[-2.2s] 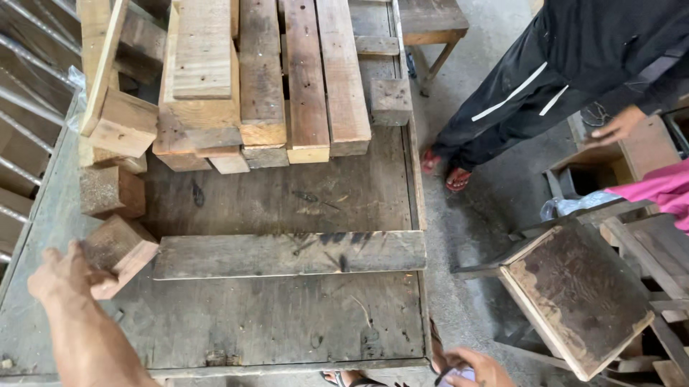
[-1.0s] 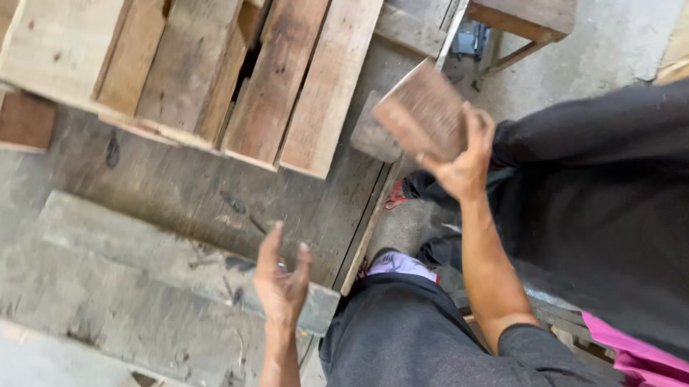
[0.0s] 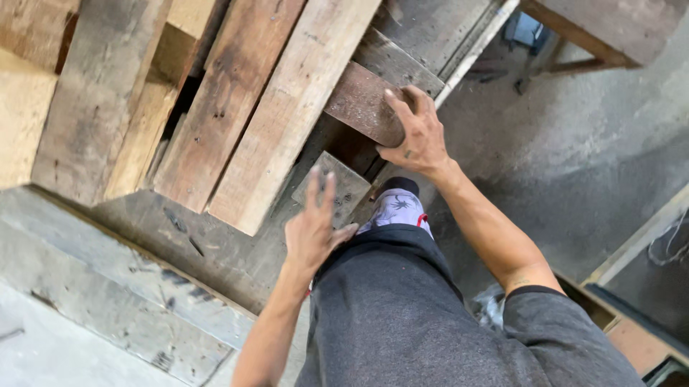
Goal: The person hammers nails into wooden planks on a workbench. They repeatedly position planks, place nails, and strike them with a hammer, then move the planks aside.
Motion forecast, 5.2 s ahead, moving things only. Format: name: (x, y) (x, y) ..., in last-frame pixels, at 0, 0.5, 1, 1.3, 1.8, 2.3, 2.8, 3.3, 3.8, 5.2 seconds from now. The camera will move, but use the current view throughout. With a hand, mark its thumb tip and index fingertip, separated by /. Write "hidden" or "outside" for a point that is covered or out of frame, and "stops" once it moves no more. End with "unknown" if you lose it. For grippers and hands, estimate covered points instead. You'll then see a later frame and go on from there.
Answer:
reddish-brown wooden block: (364, 104) (360, 109) (367, 102) (372, 100) (383, 98) (373, 119) (373, 138) hidden hidden hidden
grey wooden block: (336, 187) (336, 187) (335, 179) (296, 251) (192, 258) (192, 258) (192, 258) (192, 258) (192, 258) hidden
long pale wooden plank: (293, 108) (293, 108) (293, 108) (293, 108) (302, 112) (324, 104) (336, 117) (369, 115) (368, 116) (354, 111)
left hand: (351, 227)/(327, 176) (337, 198)/(350, 160) (362, 206)/(306, 169) (327, 267)/(275, 256) (271, 214)/(216, 215) (327, 175)/(282, 121) (336, 189)/(290, 137) (380, 184)/(339, 123) (384, 172)/(324, 126) (300, 227)/(282, 233)
right hand: (382, 150)/(388, 92) (375, 151)/(384, 94) (373, 151)/(382, 80) (392, 150)/(416, 80) (404, 135)/(397, 68) (416, 131)/(384, 99) (432, 78)/(432, 26) (480, 10)/outside (480, 44)/outside outside

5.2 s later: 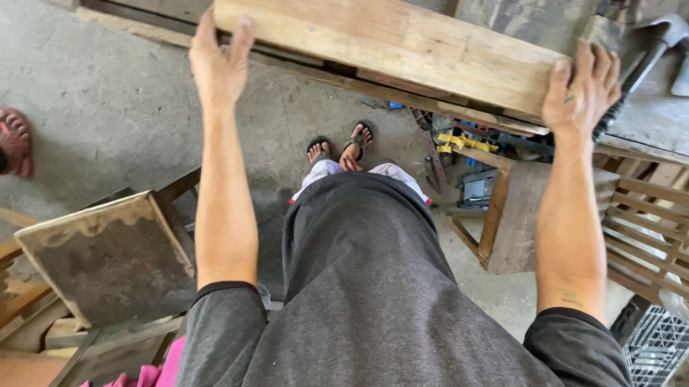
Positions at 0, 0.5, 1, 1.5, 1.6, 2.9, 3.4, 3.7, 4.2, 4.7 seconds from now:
long pale wooden plank: (398, 45) (415, 48) (415, 44) (388, 44) (385, 47) (380, 35) (367, 25) (391, 36) (402, 41) (410, 44)
left hand: (250, 21)/(225, 5) (250, 20)/(230, 9) (237, 23)/(209, 8) (363, 63)/(355, 49) (361, 65)/(356, 52) (339, 38)/(338, 58) (308, 24)/(305, 33) (322, 29)/(326, 61) (355, 37)/(364, 69) (361, 55)/(344, 46)
right hand: (561, 61)/(584, 39) (431, 110)/(459, 5) (445, 114)/(478, 8) (522, 128)/(566, 57) (524, 128)/(566, 58) (583, 91)/(574, 72) (577, 87)/(563, 66) (553, 84)/(563, 69) (569, 83)/(576, 63) (567, 85)/(611, 58)

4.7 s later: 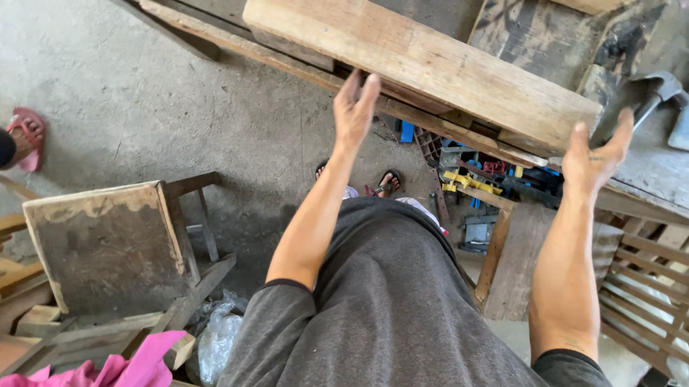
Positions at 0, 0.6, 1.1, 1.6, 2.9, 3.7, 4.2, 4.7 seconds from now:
left hand: (374, 70)/(360, 63) (390, 72)/(390, 71) (366, 61)/(364, 87) (397, 57)/(396, 57) (343, 94)/(349, 93) (384, 64)/(388, 79) (321, 107)/(331, 111) (378, 109)/(389, 24)
right hand: (574, 125)/(618, 103) (452, 119)/(478, 47) (493, 91)/(524, 90) unknown

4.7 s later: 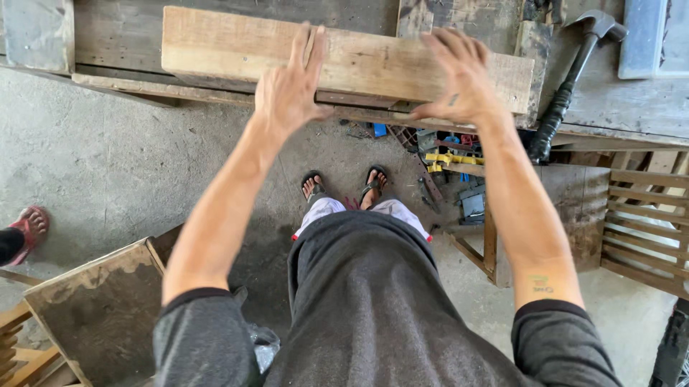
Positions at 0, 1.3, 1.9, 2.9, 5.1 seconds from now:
claw hammer with black grip: (568, 84) (568, 84) (568, 84) (568, 84) (309, 135)
left hand: (329, 117)/(315, 35) (310, 113)/(323, 36) (308, 113)/(321, 38) (240, 72)/(228, 64) unknown
right hand: (414, 121)/(428, 30) (401, 120)/(400, 47) (398, 119)/(398, 46) (490, 88)/(535, 50) (318, 162)/(322, 129)

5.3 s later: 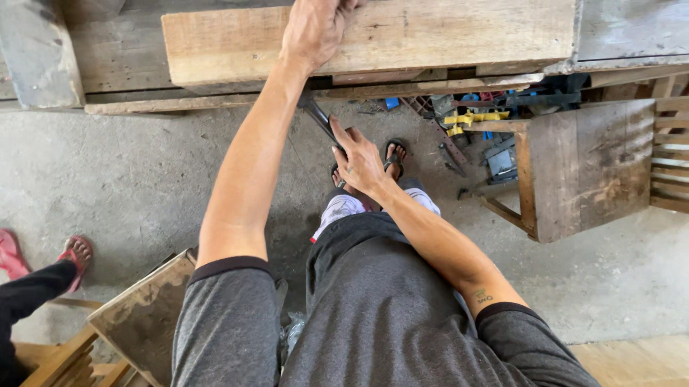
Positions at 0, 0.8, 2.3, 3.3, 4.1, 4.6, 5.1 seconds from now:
claw hammer with black grip: (325, 124) (329, 125) (437, 189) (507, 187) (563, 120) (578, 113) (581, 117)
metal nail: hidden hidden hidden (405, 38) (397, 22) (308, 80) (305, 91)
left hand: outside outside outside (413, 41)/(410, 36) (401, 25)/(398, 27) (310, 75)/(300, 75) (309, 89)/(310, 90)
right hand: (336, 148)/(336, 115) (331, 151)/(332, 118) (442, 207)/(443, 183) (500, 185)/(496, 172) (575, 97)/(555, 90) (589, 92)/(566, 91) (597, 90)/(575, 83)

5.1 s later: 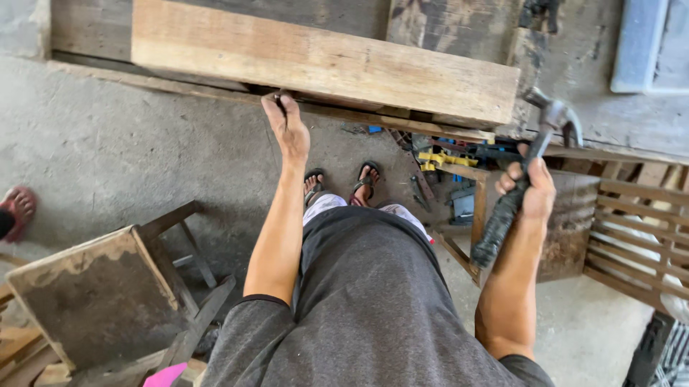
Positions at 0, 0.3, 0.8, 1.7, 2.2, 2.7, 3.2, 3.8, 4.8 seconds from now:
claw hammer with black grip: (522, 181) (530, 191) (506, 209) (466, 205) (441, 160) (438, 156) (560, 195) (588, 257) (608, 262)
metal nail: (279, 100) (194, 127) (356, 54) (382, 80) (385, 89) stops
left hand: (282, 99)/(285, 100) (205, 110)/(207, 108) (365, 56)/(365, 54) (385, 86)/(385, 80) (382, 97)/(388, 88) (384, 95)/(391, 89) (355, 121)/(353, 31) (353, 122)/(352, 31) (361, 118)/(364, 31)
right hand: (541, 160)/(526, 149) (544, 175)/(533, 166) (516, 194)/(508, 190) (464, 200)/(467, 180) (434, 171)/(451, 138) (443, 173)/(464, 142) (512, 214)/(526, 186) (580, 252)/(573, 216) (679, 317)/(645, 255)

